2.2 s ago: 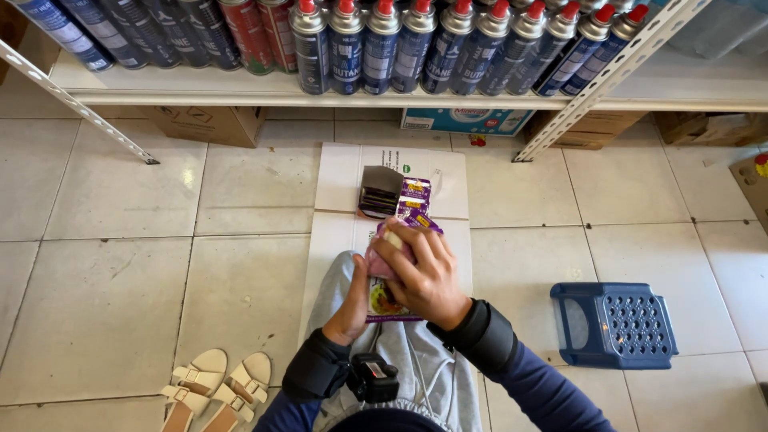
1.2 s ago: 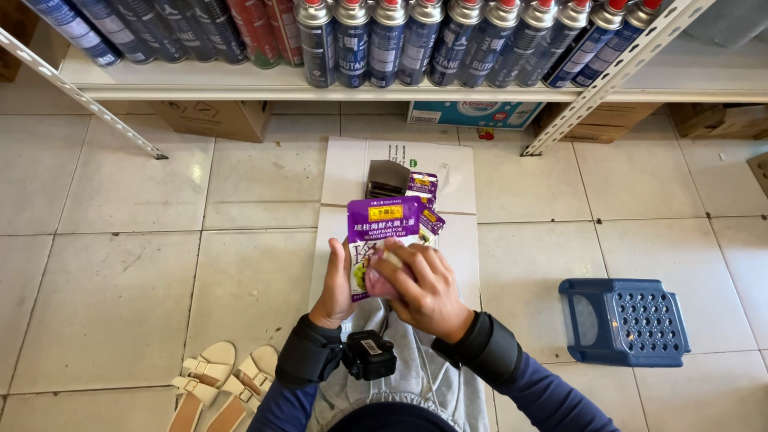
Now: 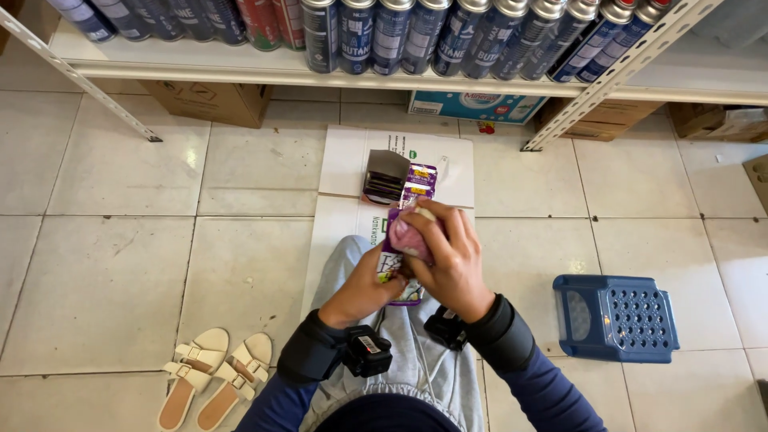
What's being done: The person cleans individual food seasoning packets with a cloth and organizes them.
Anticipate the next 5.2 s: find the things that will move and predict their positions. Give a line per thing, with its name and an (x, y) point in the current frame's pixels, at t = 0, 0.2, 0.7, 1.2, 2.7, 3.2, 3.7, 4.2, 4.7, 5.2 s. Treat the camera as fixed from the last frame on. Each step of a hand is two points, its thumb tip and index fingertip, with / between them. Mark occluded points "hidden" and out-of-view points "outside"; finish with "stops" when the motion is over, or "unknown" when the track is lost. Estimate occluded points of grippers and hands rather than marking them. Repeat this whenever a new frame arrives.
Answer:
pink cloth: (409, 234) (431, 235) (403, 254) (398, 243) (400, 265) (415, 243) (413, 236) (419, 228) (406, 242) (409, 247)
purple seasoning packet: (402, 258) (405, 259) (397, 244) (386, 243) (400, 244) (395, 267) (397, 258) (392, 242) (385, 239) (393, 246)
left hand: (404, 281)/(411, 250) (402, 282)/(409, 253) (392, 273)/(401, 247) (366, 245)/(387, 226) (381, 224)/(416, 235) (387, 241)/(415, 237) (382, 244)/(408, 231) (368, 232)/(398, 221) (368, 239)/(387, 205) (381, 246)/(399, 210)
right hand: (412, 253)/(408, 216) (431, 247)/(427, 213) (409, 263)/(405, 234) (406, 254)/(399, 223) (397, 279)/(396, 252) (411, 257)/(409, 229) (408, 253)/(404, 224) (413, 247)/(411, 217) (408, 257)/(399, 229) (408, 260)/(404, 229)

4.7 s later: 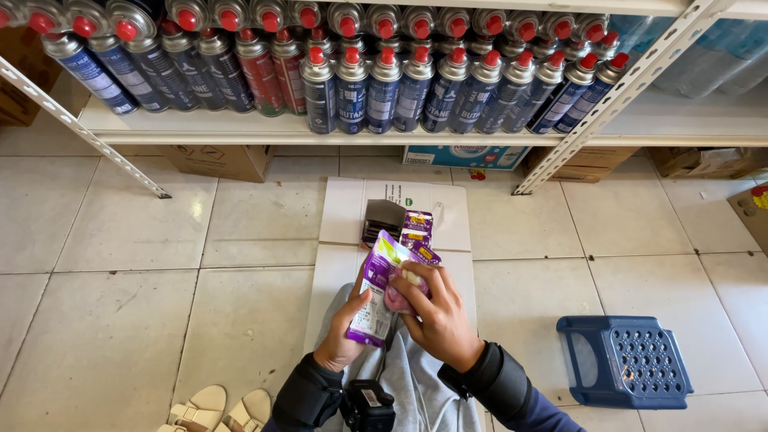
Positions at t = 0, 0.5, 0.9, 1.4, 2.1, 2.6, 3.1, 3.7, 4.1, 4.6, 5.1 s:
pink cloth: (402, 292) (404, 296) (393, 314) (399, 286) (384, 292) (371, 288) (364, 300) (359, 329) (382, 286) (417, 258) (430, 253)
purple seasoning packet: (382, 288) (389, 295) (391, 290) (389, 297) (380, 295) (371, 292) (377, 285) (382, 284) (367, 297) (396, 248) (403, 243)
left hand: (366, 288)/(384, 255) (378, 295)/(395, 260) (371, 287)/(399, 283) (376, 306)/(396, 280) (337, 284)/(385, 284) (319, 288)/(379, 280) (316, 289)/(380, 281) (317, 291)/(383, 283) (350, 292)/(373, 266) (389, 257)/(396, 234) (410, 257)/(411, 245)
right hand: (403, 306)/(395, 278) (403, 309)/(399, 278) (398, 323)/(391, 293) (401, 302)/(397, 269) (383, 309)/(382, 278) (373, 305)/(370, 275) (367, 313)/(361, 280) (365, 339)/(358, 309) (372, 295)/(381, 263) (404, 265)/(411, 240) (422, 252)/(427, 238)

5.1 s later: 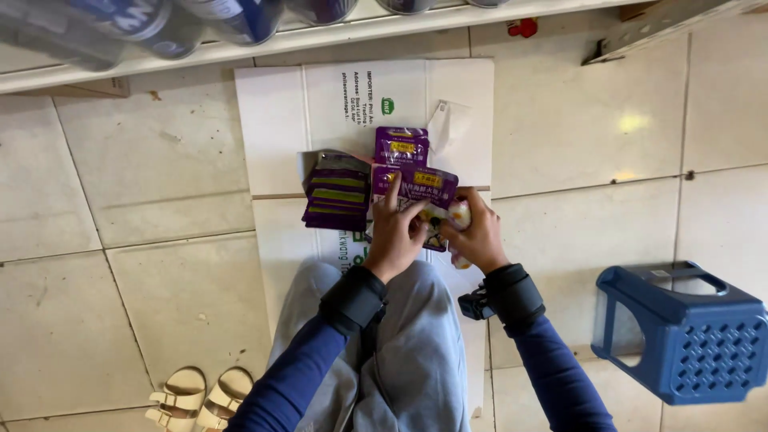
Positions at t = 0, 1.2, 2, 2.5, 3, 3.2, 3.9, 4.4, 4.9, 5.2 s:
pink cloth: (458, 223) (405, 231) outside outside outside outside outside outside outside outside
purple seasoning packet: (413, 206) (440, 237) stops
purple seasoning packet: hidden (356, 217) outside outside outside outside outside outside outside outside
left hand: (425, 224)/(428, 202) (339, 177)/(327, 173) outside/(428, 427) outside outside outside outside outside outside outside
right hand: (445, 222)/(456, 194) (392, 256)/(398, 214) outside outside outside outside outside outside outside outside

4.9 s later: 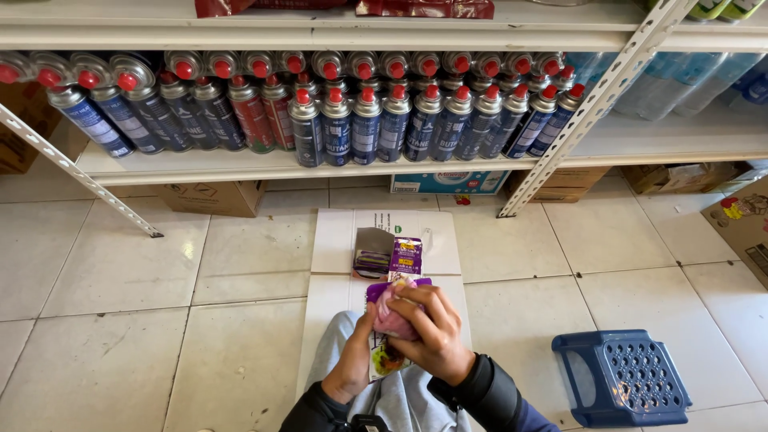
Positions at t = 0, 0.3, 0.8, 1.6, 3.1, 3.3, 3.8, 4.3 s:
pink cloth: (394, 312) (377, 343) (379, 327) (372, 343) (386, 322) (375, 351) (378, 339) (381, 315)
purple seasoning packet: (394, 329) (376, 306) (382, 318) (370, 307) (384, 332) (374, 321) (378, 322) (378, 329)
left hand: (366, 302)/(403, 294) (340, 287)/(387, 290) (349, 298)/(388, 293) (337, 288)/(379, 289) (356, 303)/(394, 301) (341, 300)/(382, 301) (344, 298)/(382, 300) (349, 304)/(391, 301)
right hand: (392, 336)/(394, 300) (376, 365)/(374, 329) (379, 350)/(377, 313) (374, 364)/(366, 328) (384, 347)/(384, 309) (378, 372)/(373, 337) (380, 360)/(375, 327) (382, 338)/(378, 306)

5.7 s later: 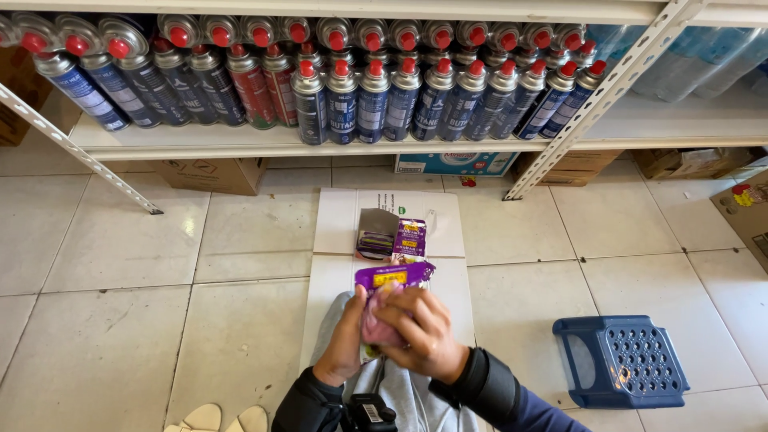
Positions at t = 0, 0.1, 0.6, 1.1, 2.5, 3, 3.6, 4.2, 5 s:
pink cloth: (382, 319) (378, 341) (412, 339) (393, 341) (377, 342) (410, 294) (398, 320) (434, 308) (409, 243)
purple seasoning packet: (383, 311) (375, 302) (364, 298) (397, 309) (383, 305) (392, 341) (388, 291) (402, 260) (390, 210)
left hand: (355, 287)/(392, 284) (355, 285)/(376, 273) (355, 280)/(350, 270) (370, 287)/(416, 297) (347, 279)/(398, 284) (383, 299)/(415, 295) (376, 294)/(381, 255) (399, 296)/(393, 279) (363, 250)/(361, 250)
right hand: (383, 339)/(379, 308) (384, 362)/(375, 329) (400, 351)/(408, 330) (386, 361)/(389, 332) (376, 356)/(376, 330) (396, 305)/(408, 282) (376, 341)/(391, 295) (422, 299)/(424, 286) (401, 244)/(404, 236)

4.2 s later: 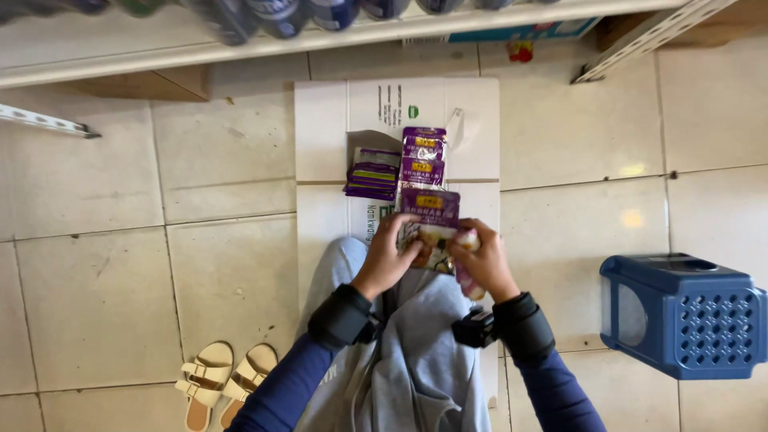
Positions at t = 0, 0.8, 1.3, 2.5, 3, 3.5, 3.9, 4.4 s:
pink cloth: (467, 258) (439, 154) (378, 177) (459, 259) (366, 326) (340, 363) (372, 338) (394, 338)
purple seasoning packet: (427, 230) (413, 124) stops
purple seasoning packet: hidden hidden (370, 170) (386, 235) (379, 240) (372, 253) (375, 272) (390, 276)
left hand: (421, 242)/(413, 217) (373, 162)/(371, 161) (352, 164)/(354, 158) (374, 230)/(395, 215) (342, 253)/(386, 236) (310, 265)/(389, 254) (315, 280)/(391, 254) (335, 288)/(404, 255)
right hand: (452, 245)/(456, 224) (427, 154)/(433, 141) (372, 187)/(382, 147) (426, 240)/(451, 195) (373, 337)/(383, 308) (357, 361)/(344, 354) (366, 337)/(358, 335) (382, 333)/(386, 328)

